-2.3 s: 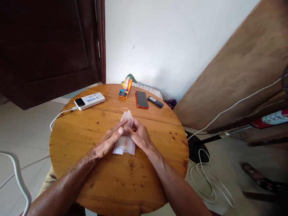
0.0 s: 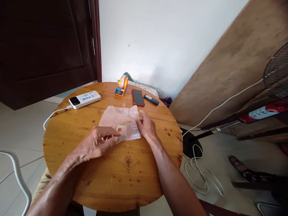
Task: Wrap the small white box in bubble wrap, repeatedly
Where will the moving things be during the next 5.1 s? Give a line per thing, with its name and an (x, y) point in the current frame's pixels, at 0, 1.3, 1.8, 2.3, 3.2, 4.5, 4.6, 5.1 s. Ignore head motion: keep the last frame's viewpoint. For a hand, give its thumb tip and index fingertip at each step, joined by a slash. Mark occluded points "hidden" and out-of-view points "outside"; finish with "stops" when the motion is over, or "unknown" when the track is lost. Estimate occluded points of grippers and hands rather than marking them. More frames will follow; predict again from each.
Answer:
small white box with red logo: (120, 130) (120, 130) (121, 131) (153, 117) (156, 123) stops
sheet of bubble wrap: (122, 122) (118, 135) (117, 135) (118, 134) (119, 133) (120, 132) stops
left hand: (118, 138)/(122, 137) (125, 159)/(134, 161) (128, 156)/(133, 157) unknown
right hand: (138, 120)/(139, 111) (140, 121)/(138, 119) (124, 137)/(119, 126) (155, 120)/(153, 115) (123, 128)/(120, 123) (126, 128)/(127, 121) (126, 128)/(128, 122) (133, 123)/(132, 118)

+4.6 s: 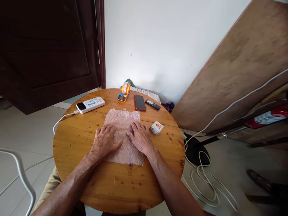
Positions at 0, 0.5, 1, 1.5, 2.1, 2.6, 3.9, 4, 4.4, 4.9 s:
small white box with red logo: (157, 127) (157, 127) (153, 123) (124, 135) stops
sheet of bubble wrap: (123, 136) (123, 136) (123, 136) (123, 136) (123, 136) (123, 136) (123, 126) (123, 126) (123, 125) (122, 128)
left hand: (119, 140)/(116, 129) (121, 144)/(121, 133) (121, 144)/(120, 128) (109, 135)/(114, 122) (110, 134)/(116, 125) (109, 131)/(116, 125) (122, 142)/(122, 135) (120, 139)/(121, 137) (118, 139)/(120, 141) (117, 140)/(120, 141)
right hand: (128, 132)/(130, 126) (135, 127)/(134, 122) (152, 126)/(154, 117) (128, 141)/(126, 125) (129, 140)/(127, 133) (128, 153)/(129, 158) (137, 137)/(133, 139) (135, 134)/(132, 137) (127, 134)/(122, 130) (125, 136)/(120, 129)

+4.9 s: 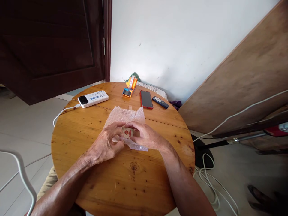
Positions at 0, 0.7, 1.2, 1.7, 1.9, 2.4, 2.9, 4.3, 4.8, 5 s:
sheet of bubble wrap: (126, 127) (128, 126) (127, 128) (127, 129) (126, 128) (123, 126) (121, 126) (131, 125) (134, 130) (133, 130)
left hand: (121, 140)/(124, 142) (125, 131)/(123, 133) (126, 133)/(124, 131) (125, 133)/(125, 130) (125, 132)/(125, 130) (117, 134)/(121, 127) (111, 130)/(112, 124) (123, 143)/(126, 146) (127, 139)/(130, 137) (128, 139)/(130, 137)
right hand: (129, 136)/(124, 129) (135, 130)/(136, 132) (137, 133)/(138, 135) (140, 133)/(136, 130) (137, 131)/(132, 134) (128, 138)/(124, 138) (122, 145)/(122, 137) (131, 145)/(127, 125) (140, 132)/(137, 127) (144, 135)/(144, 129)

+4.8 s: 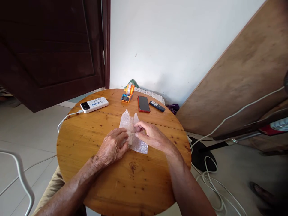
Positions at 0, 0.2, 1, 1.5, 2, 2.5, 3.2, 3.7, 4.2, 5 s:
left hand: (126, 141)/(128, 139) (127, 141)/(129, 139) (126, 142)/(129, 140) (127, 141)/(129, 139) (129, 142)/(131, 139) (125, 139)/(126, 133) (126, 139)/(127, 137) (126, 140)/(132, 134) (127, 140)/(129, 125) (127, 140)/(133, 134)
right hand: (138, 134)/(134, 129) (142, 137)/(141, 131) unknown

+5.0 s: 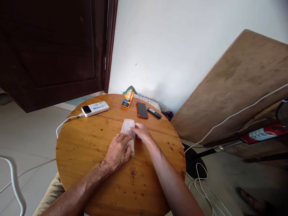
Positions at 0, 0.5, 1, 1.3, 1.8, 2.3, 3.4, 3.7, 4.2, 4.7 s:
sheet of bubble wrap: (129, 133) (129, 133) (128, 137) (127, 145) (126, 148) (125, 148) (126, 145) (125, 145) (122, 144) (123, 142)
left hand: (127, 145)/(133, 139) (126, 144)/(131, 138) (125, 143)/(121, 129) (127, 146)/(127, 143) (124, 151)/(128, 143) (125, 141)/(120, 148) (127, 142)/(126, 136) (125, 138)/(125, 134) (123, 137)/(124, 134) (122, 138)/(122, 131)
right hand: (129, 128)/(130, 128) (129, 128)/(129, 128) (132, 137)/(130, 138) (133, 148)/(128, 146) (134, 155)/(125, 147) (129, 144)/(126, 144) (129, 141)/(124, 141) (131, 141)/(124, 139) (128, 147)/(124, 142) (127, 148)/(125, 145)

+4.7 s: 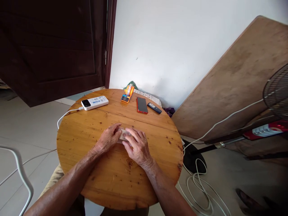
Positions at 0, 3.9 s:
sheet of bubble wrap: (123, 136) (126, 127)

